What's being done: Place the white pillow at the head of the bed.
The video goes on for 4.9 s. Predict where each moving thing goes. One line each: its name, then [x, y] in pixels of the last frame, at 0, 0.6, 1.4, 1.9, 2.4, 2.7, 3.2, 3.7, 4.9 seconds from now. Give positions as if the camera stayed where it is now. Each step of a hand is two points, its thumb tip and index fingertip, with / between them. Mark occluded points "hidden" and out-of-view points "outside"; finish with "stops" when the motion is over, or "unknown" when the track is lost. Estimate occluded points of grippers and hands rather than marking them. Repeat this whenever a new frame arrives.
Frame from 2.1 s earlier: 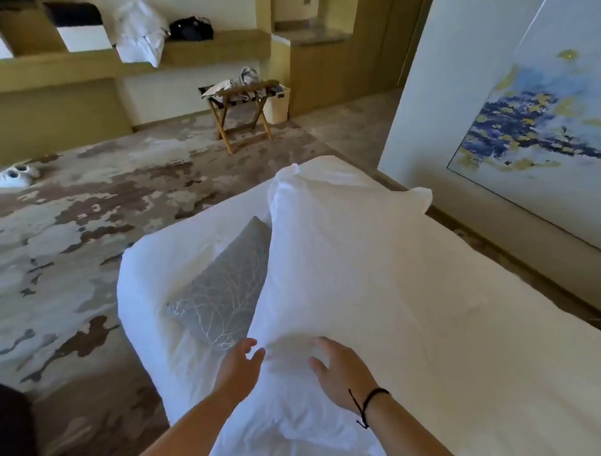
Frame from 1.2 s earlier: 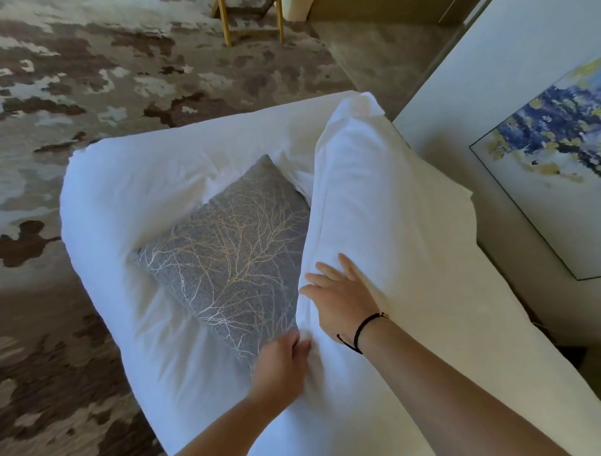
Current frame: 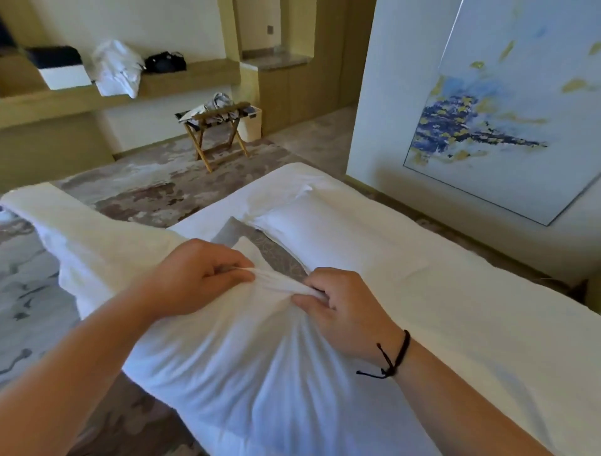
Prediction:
large white pillow: [249, 329] [315, 392] [308, 396] [305, 410] outside outside outside outside outside
left hand: [250, 272]/[257, 267] [309, 364]/[303, 337] [316, 344]/[305, 342] [311, 365]/[286, 346] outside outside unknown
right hand: [295, 294]/[318, 309] [373, 396]/[386, 371] [400, 413]/[402, 436] [357, 434]/[400, 444] outside unknown

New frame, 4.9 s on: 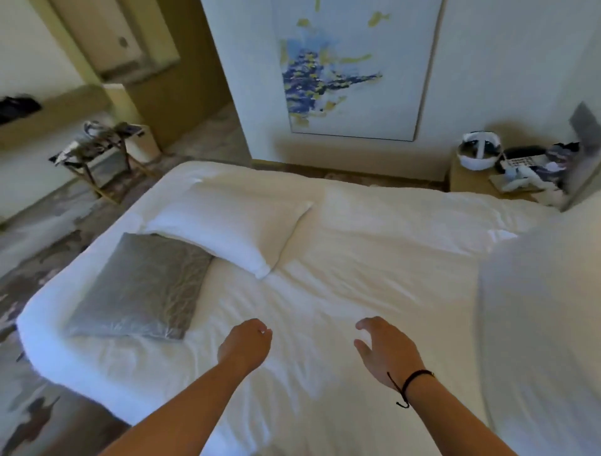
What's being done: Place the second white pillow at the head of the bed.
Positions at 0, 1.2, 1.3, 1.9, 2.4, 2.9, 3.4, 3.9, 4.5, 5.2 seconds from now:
smaller white pillow: [230, 221] [230, 221] [238, 223] [236, 241] [269, 293] [289, 310] [367, 308] [458, 324] [452, 315] [453, 313]
left hand: [268, 328]/[269, 334] [190, 278]/[180, 267] [190, 279]/[180, 268] [183, 270]/[173, 255] [227, 290]/[236, 257] [272, 296]/[282, 298] [358, 249]/[342, 256] [479, 395]/[476, 358] [473, 402]/[472, 371] [463, 402]/[464, 371]
right hand: [355, 336]/[355, 321] [251, 268]/[242, 243] [258, 263]/[245, 244] [220, 258]/[213, 253] [267, 301]/[265, 308] [349, 353]/[336, 337] [440, 263]/[459, 232] [442, 411]/[484, 396] [506, 439]/[496, 404] [548, 431]/[546, 409]

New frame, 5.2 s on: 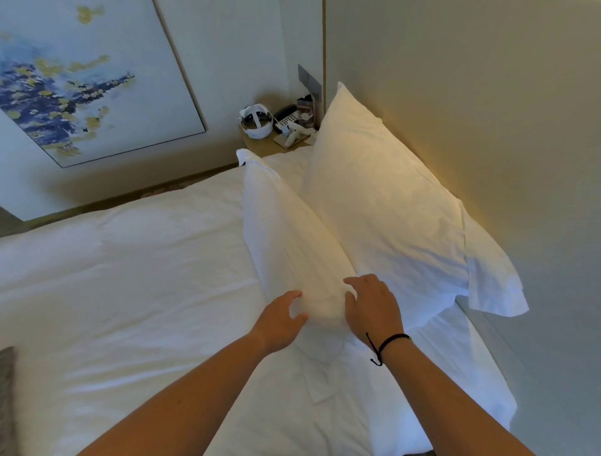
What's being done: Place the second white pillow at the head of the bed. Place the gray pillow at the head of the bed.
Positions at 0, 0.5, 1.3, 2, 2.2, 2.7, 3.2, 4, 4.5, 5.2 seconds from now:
large white pillow: [394, 216] [394, 216] [394, 216] [394, 216] [394, 216] [394, 216] [394, 216] [394, 216] [373, 211] [379, 216]
gray branch-patterned pillow: [6, 404] [6, 404] [6, 404] outside outside [197, 266] [246, 259] [243, 255] stops
left hand: [307, 313]/[300, 291] [100, 421]/[110, 418] outside outside outside [178, 334]/[149, 274] [263, 323]/[244, 294] [332, 320]/[333, 302] [419, 270]/[415, 251] [437, 243]/[431, 235]
right hand: [350, 291]/[346, 278] [175, 367]/[165, 363] outside outside outside [175, 254]/[189, 261] [281, 271]/[293, 283] [380, 341]/[397, 305] [427, 264]/[446, 228] [535, 279]/[521, 264]

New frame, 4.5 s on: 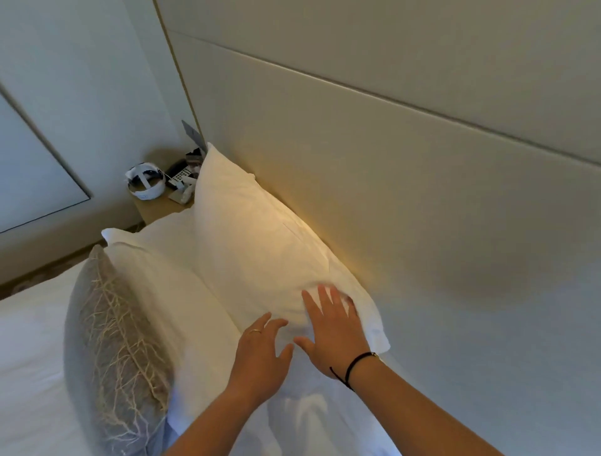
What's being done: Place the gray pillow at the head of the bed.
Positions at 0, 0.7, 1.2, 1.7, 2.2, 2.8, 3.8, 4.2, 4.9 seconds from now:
large white pillow: [268, 263] [305, 240] [255, 255] [235, 246] [263, 234] [264, 218] [278, 237] [282, 246] [270, 239]
left hand: [291, 339]/[286, 317] [307, 302]/[302, 292] [302, 301]/[298, 292] [274, 281]/[275, 271] [260, 228]/[272, 207] [251, 201]/[251, 205] [304, 235]/[300, 234] [289, 214]/[289, 213] [293, 203]/[294, 207]
right hand: [294, 333]/[308, 288] [389, 321]/[372, 312] [420, 333]/[403, 338] [324, 286]/[340, 293] [285, 255]/[306, 245] [294, 252]/[304, 255] [323, 262]/[346, 263] [345, 254]/[360, 266] [299, 225]/[301, 216]

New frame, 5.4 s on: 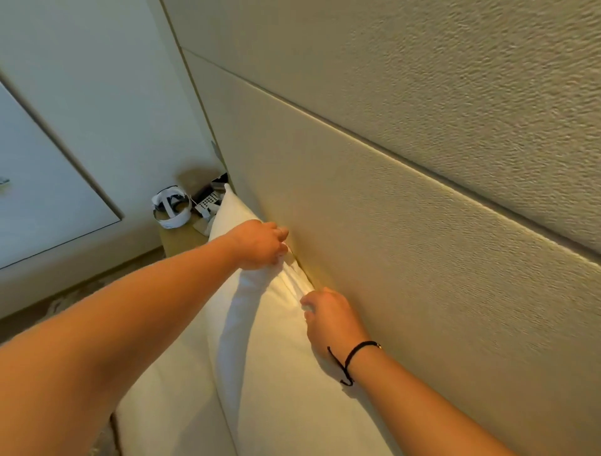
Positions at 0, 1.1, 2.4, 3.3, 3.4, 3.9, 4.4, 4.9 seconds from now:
large white pillow: [272, 348] [276, 325] [311, 373] [296, 348] stops
smaller white pillow: [169, 404] [169, 404] [169, 404] outside outside outside outside outside
left hand: [280, 260]/[282, 253] [289, 251]/[275, 234] [289, 285]/[288, 280] [149, 415]/[155, 412] [148, 409]/[153, 410] [187, 398]/[193, 393] [206, 455]/[223, 439] [195, 411]/[203, 409]
right hand: [315, 311]/[301, 305] [330, 310]/[317, 315] outside outside outside outside outside outside

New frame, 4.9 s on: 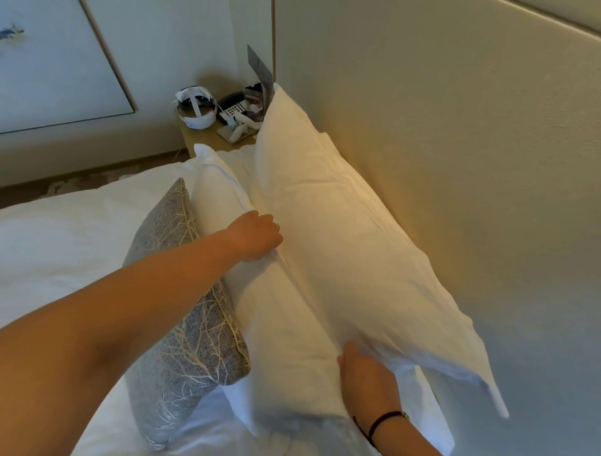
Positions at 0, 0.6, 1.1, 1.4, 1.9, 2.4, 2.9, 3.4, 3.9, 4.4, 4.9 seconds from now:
smaller white pillow: [268, 306] [261, 293] [248, 268] [245, 256] [242, 247] [243, 252] [251, 266] stops
gray branch-patterned pillow: [183, 324] [183, 324] [183, 324] [183, 324] [183, 324] [183, 324] [183, 324] [186, 316] [207, 326] [228, 298] [215, 276]
left hand: [266, 240]/[268, 243] [277, 230]/[277, 233] [227, 179]/[234, 167] [211, 148]/[212, 149] [237, 159]/[249, 152] [247, 191]/[251, 196] [261, 230]/[253, 216] [160, 278]/[145, 266] [139, 307]/[126, 313] [192, 269]/[186, 272] [241, 268]/[204, 246]
right hand: [342, 353]/[345, 360] [270, 259]/[273, 252] [254, 224]/[258, 232] [268, 223]/[262, 225] [272, 226]/[264, 227] [245, 266]/[266, 247] [261, 295]/[279, 277] [177, 329]/[172, 285] [171, 309]/[172, 260] [212, 272]/[213, 230] [266, 300]/[282, 264]

